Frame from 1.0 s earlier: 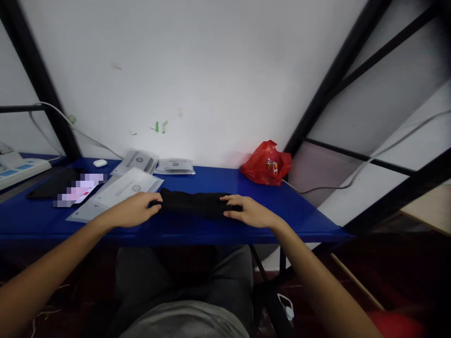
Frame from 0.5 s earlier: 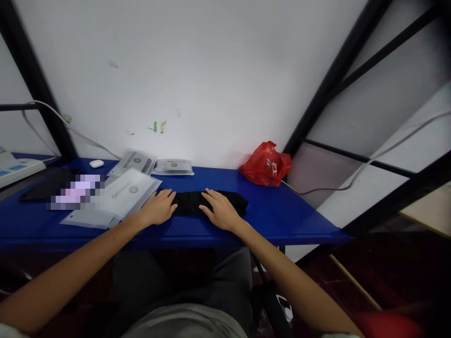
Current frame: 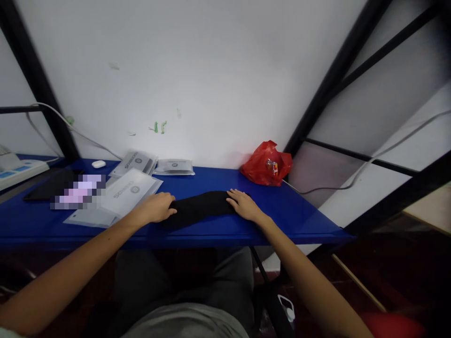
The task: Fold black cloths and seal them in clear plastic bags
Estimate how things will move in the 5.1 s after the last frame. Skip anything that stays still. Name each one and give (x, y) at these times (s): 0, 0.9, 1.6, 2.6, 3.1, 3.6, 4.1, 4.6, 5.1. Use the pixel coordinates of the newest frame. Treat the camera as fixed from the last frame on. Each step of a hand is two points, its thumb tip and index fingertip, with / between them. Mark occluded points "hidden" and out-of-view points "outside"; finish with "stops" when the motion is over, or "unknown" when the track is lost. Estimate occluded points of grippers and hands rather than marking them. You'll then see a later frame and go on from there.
black cloth: (198, 207) (182, 201) (197, 203) (194, 200) (189, 198) (204, 201) (206, 194) (202, 198) (201, 201)
left hand: (175, 209)/(173, 205) (155, 182)/(152, 178) (186, 201)/(188, 198) (172, 190)/(170, 188) (174, 184)/(175, 179) (194, 189)/(198, 184) (216, 196)/(210, 193) (200, 203)/(201, 194) (192, 192)/(194, 181)
right hand: (227, 200)/(226, 192) (229, 193)/(225, 190) (211, 197)/(206, 189) (217, 195)/(211, 190) (222, 200)/(220, 194) (214, 211)/(209, 204) (219, 206)/(213, 203) (213, 207)/(207, 204) (202, 199)/(200, 195)

